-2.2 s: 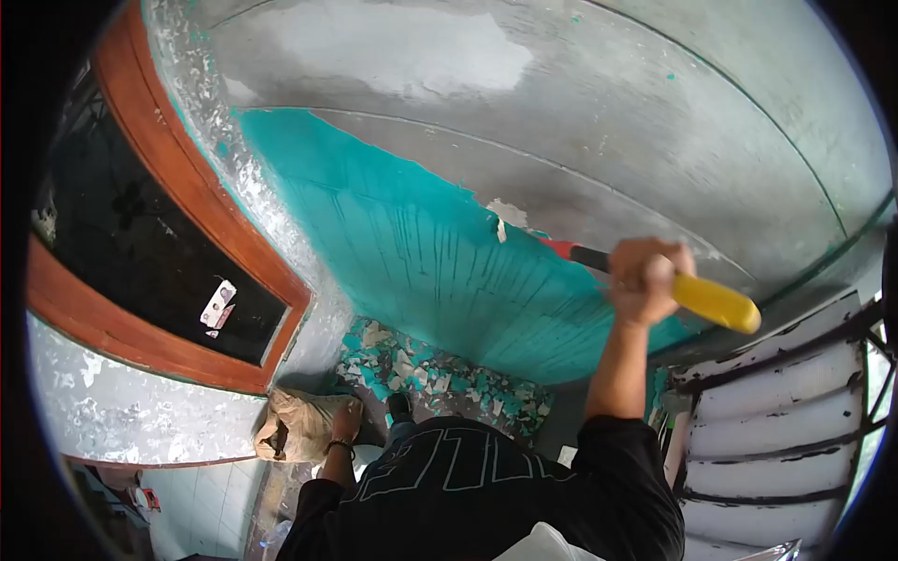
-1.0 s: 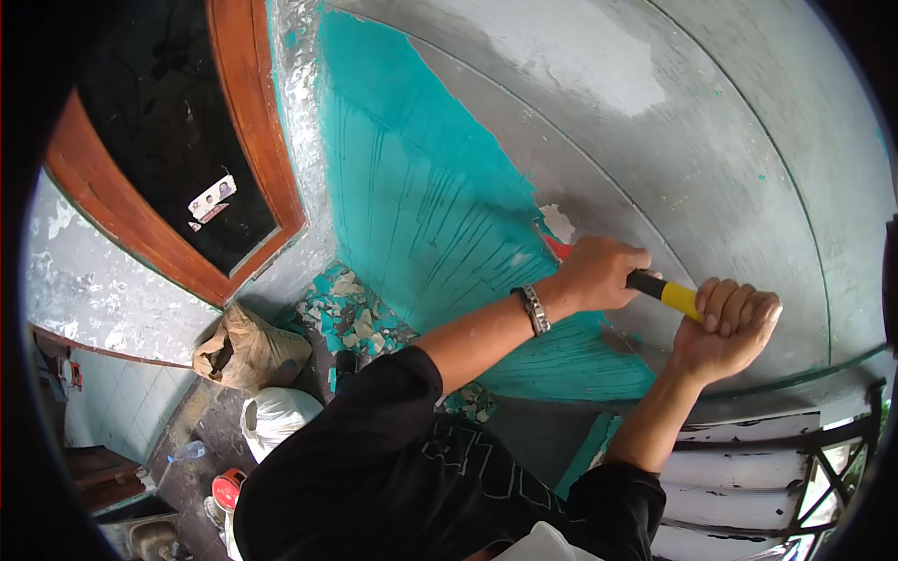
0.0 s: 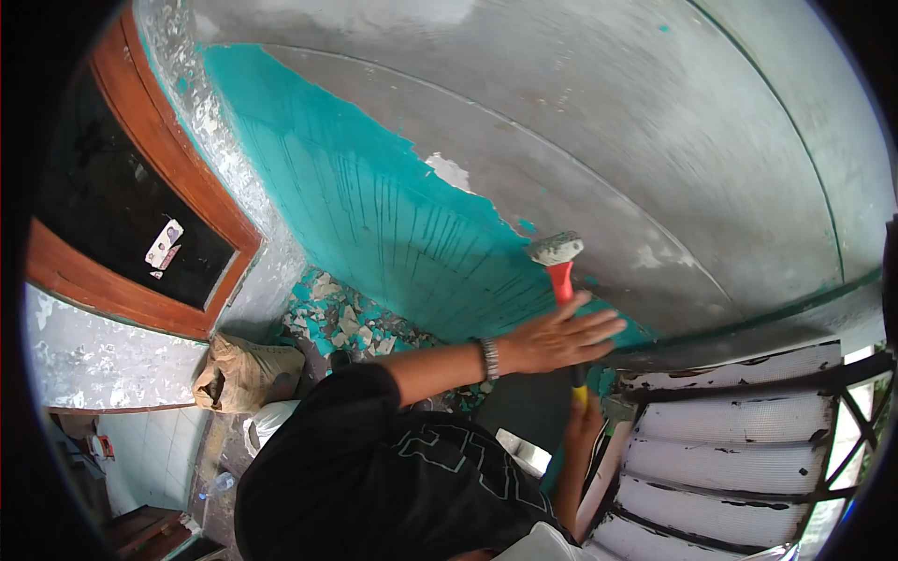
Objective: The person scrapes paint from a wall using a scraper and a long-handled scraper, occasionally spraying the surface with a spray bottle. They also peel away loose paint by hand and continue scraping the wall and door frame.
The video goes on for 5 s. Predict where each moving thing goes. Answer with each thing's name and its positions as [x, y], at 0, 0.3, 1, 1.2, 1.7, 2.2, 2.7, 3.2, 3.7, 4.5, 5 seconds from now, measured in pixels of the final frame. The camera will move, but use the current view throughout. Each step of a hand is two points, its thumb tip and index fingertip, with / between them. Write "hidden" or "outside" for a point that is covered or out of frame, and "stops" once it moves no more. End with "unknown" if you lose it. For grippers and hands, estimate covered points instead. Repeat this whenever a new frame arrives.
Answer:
long-handled scraper with red head and yellow grip: [574, 344] [548, 328] [505, 302] [507, 300] [500, 302] [502, 305] [514, 286] [509, 309] [508, 299] [528, 330] [544, 339]
left hand: [583, 348]/[599, 339] [559, 303]/[550, 278] [530, 294]/[514, 278] [536, 286]/[520, 272] [529, 290]/[513, 279] [534, 291]/[519, 281] [551, 272]/[533, 262] [541, 296]/[528, 285] [539, 287]/[524, 281] [561, 323]/[548, 305] [580, 330]/[567, 318]
right hand: [577, 399]/[579, 388] [540, 378]/[538, 368] [457, 344]/[454, 326] [461, 335]/[458, 319] [456, 341]/[453, 325] [466, 346]/[466, 330] [476, 331]/[476, 314] [469, 353]/[467, 340] [472, 344]/[467, 337] [492, 356]/[494, 343] [516, 365]/[511, 358]

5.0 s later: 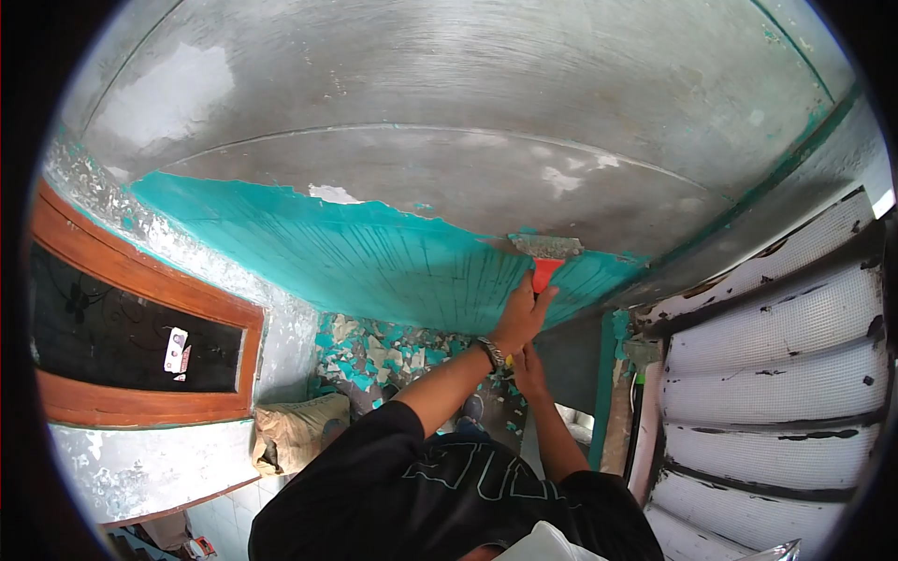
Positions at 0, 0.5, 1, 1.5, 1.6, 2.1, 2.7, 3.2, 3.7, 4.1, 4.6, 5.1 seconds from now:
long-handled scraper with red head and yellow grip: [530, 307] [527, 306] [525, 311] [530, 308] [540, 298] [549, 311] [445, 295] [429, 296] [446, 285] [522, 287] [482, 314] [487, 316]
left hand: [555, 286]/[541, 277] [551, 285]/[539, 274] [551, 290]/[538, 276] [558, 288]/[544, 270] [568, 277]/[551, 258] [580, 293]/[563, 281] [483, 290]/[467, 278] [361, 332]/[345, 326] [374, 314]/[364, 302] [456, 307]/[450, 297] [418, 339]/[414, 325] [464, 311]/[474, 299]
right hand: [517, 342]/[513, 336] [513, 345]/[508, 346] [512, 347]/[509, 348] [511, 343]/[507, 341] [516, 337]/[511, 325] [512, 348]/[511, 333] [494, 276]/[481, 271] [505, 263]/[483, 263] [536, 261]/[513, 255] [607, 267]/[586, 261] [539, 301]/[524, 285] [487, 330]/[492, 307]

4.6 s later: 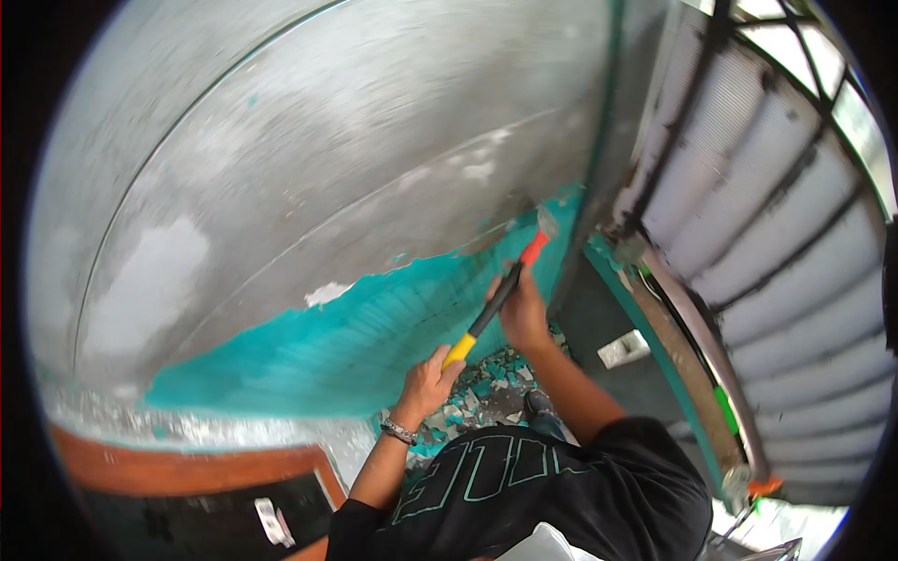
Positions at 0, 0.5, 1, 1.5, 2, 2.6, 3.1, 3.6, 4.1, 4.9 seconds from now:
long-handled scraper with red head and yellow grip: [492, 307] [497, 305] [545, 262] [518, 264] [373, 364] [562, 271] [527, 274] [527, 275] [522, 272] [496, 287]
left hand: [461, 359]/[450, 353] [478, 312]/[479, 302] [490, 250]/[509, 249] [452, 257]/[473, 257] [307, 360]/[328, 352] [539, 250]/[542, 258] [499, 256]/[505, 264] [495, 260]/[505, 266] [478, 264]/[500, 266] [466, 272]/[475, 276]
right hand: [525, 267]/[506, 265] [505, 314]/[496, 297] [616, 283]/[605, 264] [580, 271]/[568, 255] [421, 361]/[403, 343] [604, 292]/[592, 279] [568, 290]/[557, 275] [579, 288]/[568, 275] [573, 276]/[564, 261] [561, 305]/[543, 287]

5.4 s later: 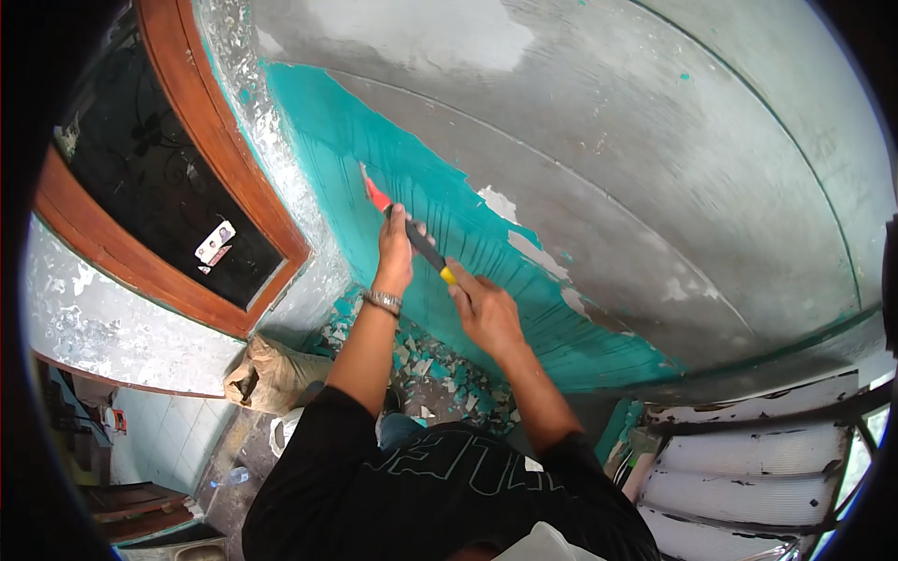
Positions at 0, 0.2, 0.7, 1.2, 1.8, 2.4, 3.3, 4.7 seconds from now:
long-handled scraper with red head and yellow grip: [422, 244] [520, 301] [574, 317] [574, 344] [529, 309] [534, 330] [556, 331] [572, 335]
left hand: [403, 199]/[416, 213] [500, 262]/[511, 276] [551, 276]/[562, 293] [580, 331]/[577, 332] [550, 292]/[546, 286] [556, 319]/[552, 305] [572, 308]/[565, 318] [576, 294]/[576, 312]
right hand: [458, 291]/[453, 262] [558, 354]/[558, 326] [614, 370]/[615, 338] [570, 395]/[564, 388] [520, 353]/[512, 354] [514, 369]/[503, 369] [551, 378]/[551, 365] [584, 385]/[592, 368]

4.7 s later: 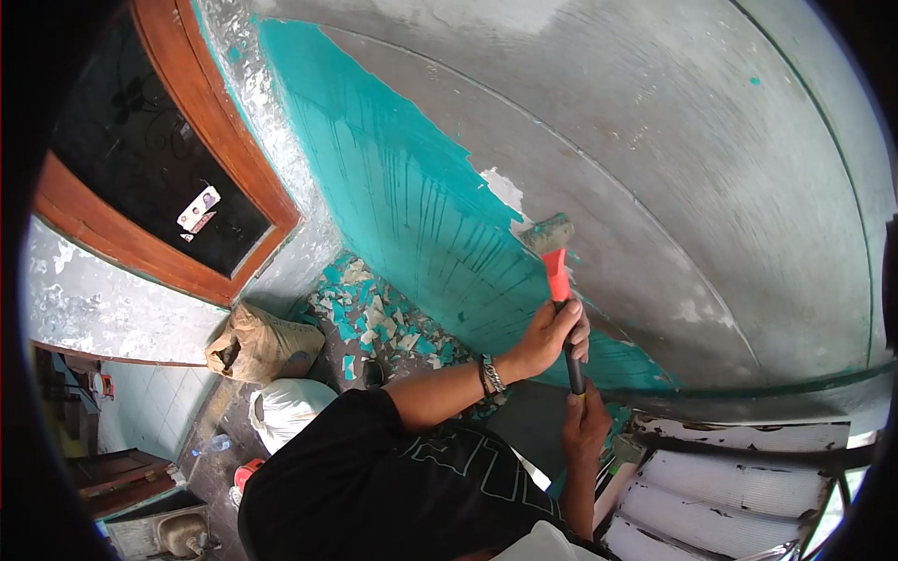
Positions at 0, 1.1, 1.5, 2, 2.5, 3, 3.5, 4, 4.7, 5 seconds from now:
long-handled scraper with red head and yellow grip: [568, 342] [592, 348] [539, 312] [526, 270] [438, 186] [402, 37] [343, 35] [372, 206] [391, 124] [345, 60]
left hand: [579, 302]/[576, 320] [584, 294]/[592, 319] [514, 244]/[530, 265] [510, 204]/[521, 230] [421, 123]/[442, 148] [367, 22]/[412, 25] [325, 39]/[358, 37] [365, 157]/[380, 183] [357, 67]/[399, 88] [336, 43]/[364, 47]
right hand: [575, 395]/[585, 377] [617, 429]/[625, 398] [578, 382]/[577, 348] [565, 358]/[568, 319] [475, 294]/[473, 241] outside outside/[355, 11] [374, 361]/[402, 273] [471, 242]/[442, 172] [358, 92]/[340, 43]

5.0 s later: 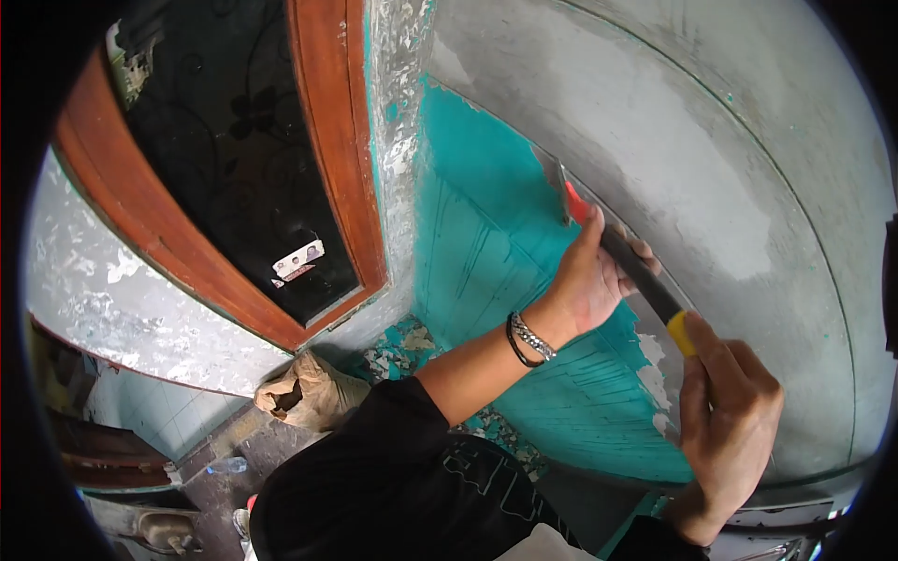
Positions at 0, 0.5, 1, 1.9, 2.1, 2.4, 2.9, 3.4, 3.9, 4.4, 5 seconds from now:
long-handled scraper with red head and yellow grip: [640, 273] [479, 172] [555, 287] [491, 257] [544, 284] [564, 249] [488, 183] [485, 191] [492, 195] [470, 146] [464, 159]
curled flake of paint: hidden hidden hidden hidden hidden hidden [370, 112] [370, 112] [406, 95] [409, 181] hidden
left hand: [586, 206]/[617, 230] [449, 126]/[472, 144] [560, 234]/[564, 257] [478, 191]/[492, 213] [542, 228]/[551, 248] [551, 184]/[562, 209] [475, 131]/[487, 152] [473, 134]/[487, 159] [427, 101]/[411, 100] [418, 175]/[413, 172] [351, 399]/[345, 390]
right hand: [695, 361]/[694, 316] [511, 228]/[512, 200] [556, 381]/[572, 342] [508, 331]/[515, 293] [549, 374]/[562, 338] [588, 339]/[592, 294] [509, 257]/[510, 216] [505, 261]/[509, 222] [520, 274]/[526, 241] [505, 205]/[506, 177] [481, 220]/[489, 195]

